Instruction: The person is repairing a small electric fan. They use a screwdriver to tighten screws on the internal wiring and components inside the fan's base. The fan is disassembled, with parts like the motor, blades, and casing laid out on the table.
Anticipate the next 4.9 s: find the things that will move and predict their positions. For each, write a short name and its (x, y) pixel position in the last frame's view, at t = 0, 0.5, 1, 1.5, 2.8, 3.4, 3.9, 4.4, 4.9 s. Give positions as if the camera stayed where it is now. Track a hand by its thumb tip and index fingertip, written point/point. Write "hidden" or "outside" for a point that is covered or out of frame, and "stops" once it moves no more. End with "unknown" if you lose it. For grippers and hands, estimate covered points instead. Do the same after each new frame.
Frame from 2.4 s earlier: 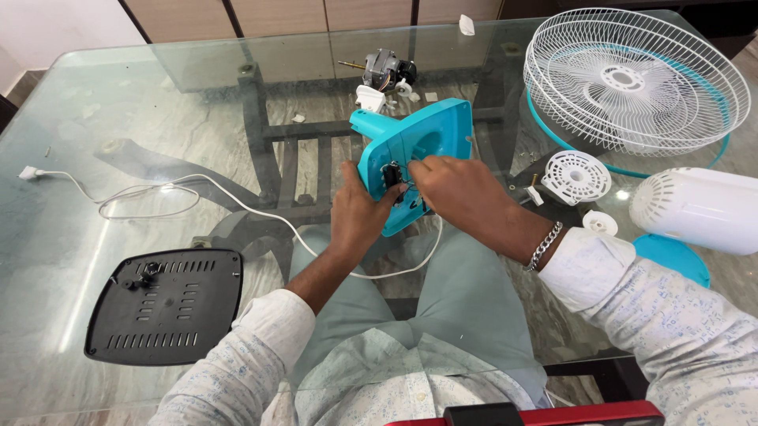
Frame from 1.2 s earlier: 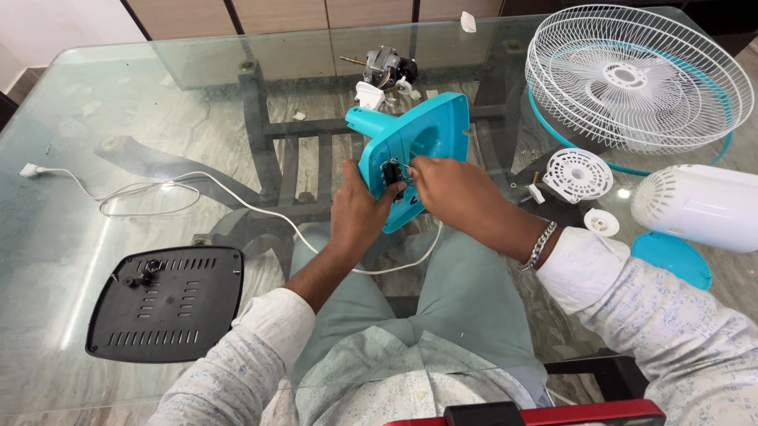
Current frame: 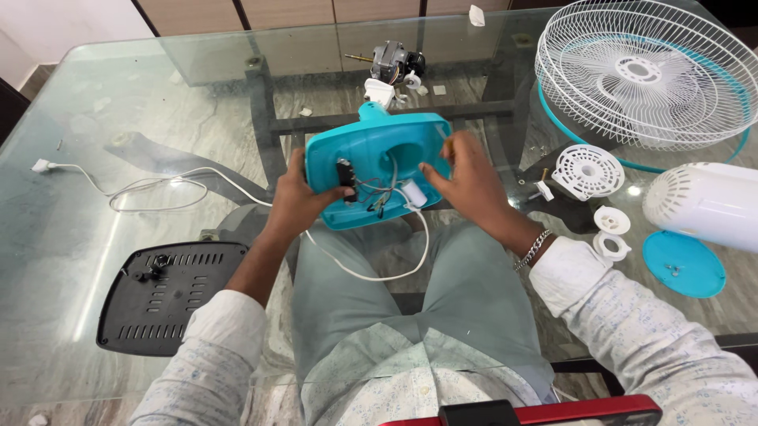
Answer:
yellow-handled screwdriver: (445, 141) (457, 157) (473, 160) (433, 198) (247, 253) (233, 209) (320, 147) (412, 140) (425, 150)
metal fan motor: (394, 62) (398, 59) (394, 62) (386, 45) stops
small screw: hidden hidden hidden hidden hidden (220, 221) (298, 150) (383, 142) hidden
left hand: (349, 193)/(317, 153) (348, 200)/(318, 156) (355, 199)/(325, 155) (351, 206)/(317, 159) (220, 271)/(221, 261) (214, 231)/(210, 225) (296, 155)/(292, 142) (377, 152)/(377, 124) (352, 132)/(301, 95)
right hand: (422, 169)/(448, 154) (438, 175)/(452, 155) (444, 173)/(472, 161) (408, 192)/(424, 195) (237, 265)/(244, 259) (227, 219)/(226, 216) (309, 154)/(304, 162) (386, 147)/(386, 150) (401, 152)/(396, 140)

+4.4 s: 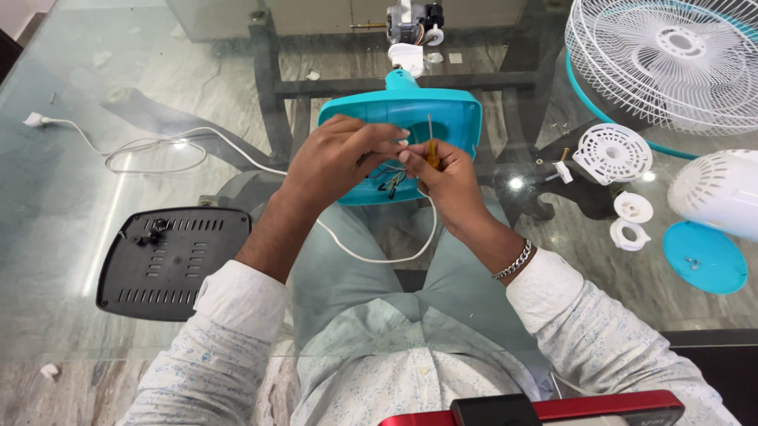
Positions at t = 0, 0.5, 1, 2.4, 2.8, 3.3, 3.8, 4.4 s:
teal fan base: (400, 144) (400, 144) (408, 161) (433, 171) stops
yellow-handled screwdriver: (432, 149) (445, 160) (446, 166) (421, 212) (413, 214) (410, 209) (416, 204) (412, 195)
metal fan motor: (412, 24) (412, 24) (412, 24) (411, 54) stops
left hand: (396, 161)/(399, 132) (372, 137)/(322, 97) (334, 153)/(347, 147) (386, 203)/(372, 165) (386, 204)/(373, 162) (384, 204)/(374, 161) (384, 202)/(376, 162) (381, 199)/(369, 162)
right hand: (405, 155)/(405, 157) (420, 160)/(415, 147) (429, 167)/(426, 162) (409, 217)/(408, 205) (404, 218)/(402, 209) (398, 212)/(405, 203) (396, 207)/(401, 199) (390, 202)/(395, 198)

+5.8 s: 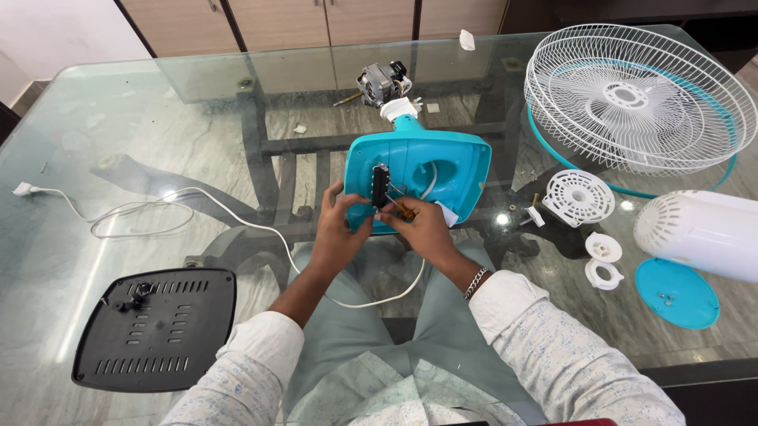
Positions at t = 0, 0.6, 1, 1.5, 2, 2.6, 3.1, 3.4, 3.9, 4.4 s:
left hand: (368, 222)/(362, 200) (375, 225)/(377, 212) (375, 226)/(377, 212) (377, 229)/(378, 212) (374, 223)/(374, 214) (374, 223)/(377, 215) (375, 221)/(379, 212) (379, 222)/(382, 210) (382, 226)/(382, 213) (383, 227)/(382, 214)

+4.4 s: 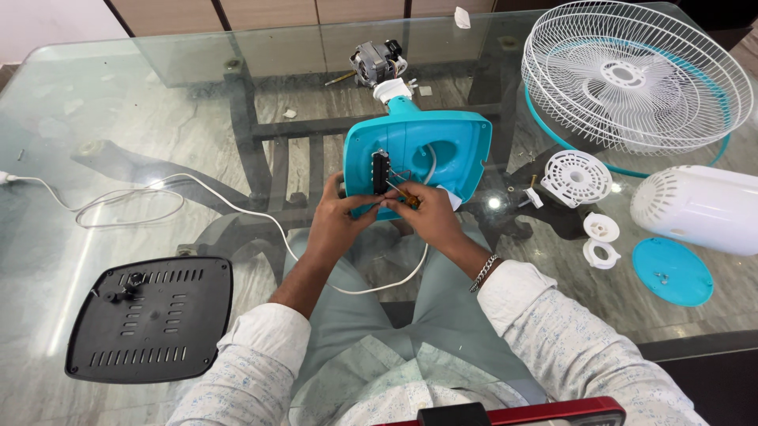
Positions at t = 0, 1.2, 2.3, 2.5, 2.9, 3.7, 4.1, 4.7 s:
yellow-handled screwdriver: (406, 196) (397, 209) (392, 194) (396, 193) (400, 214) (390, 224) (388, 233) (389, 235)
left hand: (380, 210)/(379, 196) (370, 213)/(370, 203) (367, 210)/(361, 195) (370, 211)/(360, 196) (371, 212)/(359, 200) (370, 213)/(364, 204) (370, 210)/(361, 199) (369, 207)/(363, 195)
right hand: (387, 204)/(388, 196) (384, 210)/(382, 197) (390, 203)/(386, 188) (396, 201)/(395, 183) (394, 207)/(385, 203) (381, 228)/(378, 211) (382, 241)/(379, 232) (379, 232)/(374, 226)

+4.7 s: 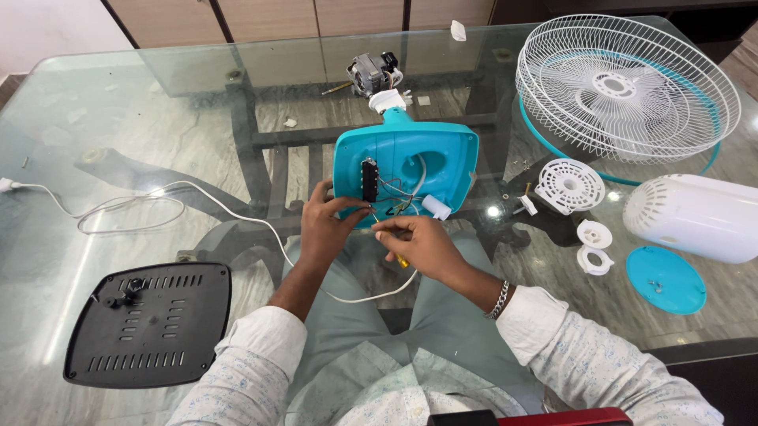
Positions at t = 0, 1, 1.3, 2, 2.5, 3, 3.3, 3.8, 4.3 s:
yellow-handled screwdriver: (390, 240) (371, 249) (370, 246) (375, 231) stops
right hand: (380, 237)/(375, 231) (363, 277)/(352, 250) (368, 277)/(360, 247) (381, 259)/(357, 245) (384, 263)/(361, 260) stops

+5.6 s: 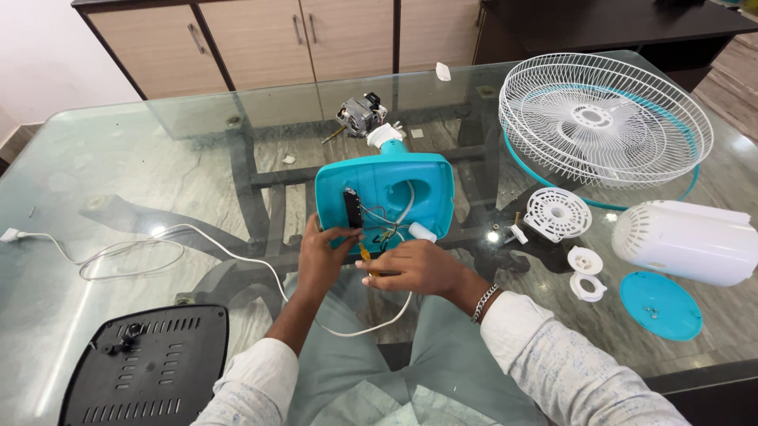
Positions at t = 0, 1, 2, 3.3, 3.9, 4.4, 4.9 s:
teal fan base: (385, 202) (397, 190) stops
yellow-handled screwdriver: (366, 258) (373, 246) (368, 245) (370, 247) stops
left hand: (360, 240)/(357, 229) (371, 227)/(365, 218) stops
right hand: (378, 282)/(370, 281) (375, 273)/(367, 268) (377, 270)/(362, 264) (377, 278)/(358, 269) (368, 283)/(367, 273) (382, 265)/(362, 259) (380, 269)/(361, 269)

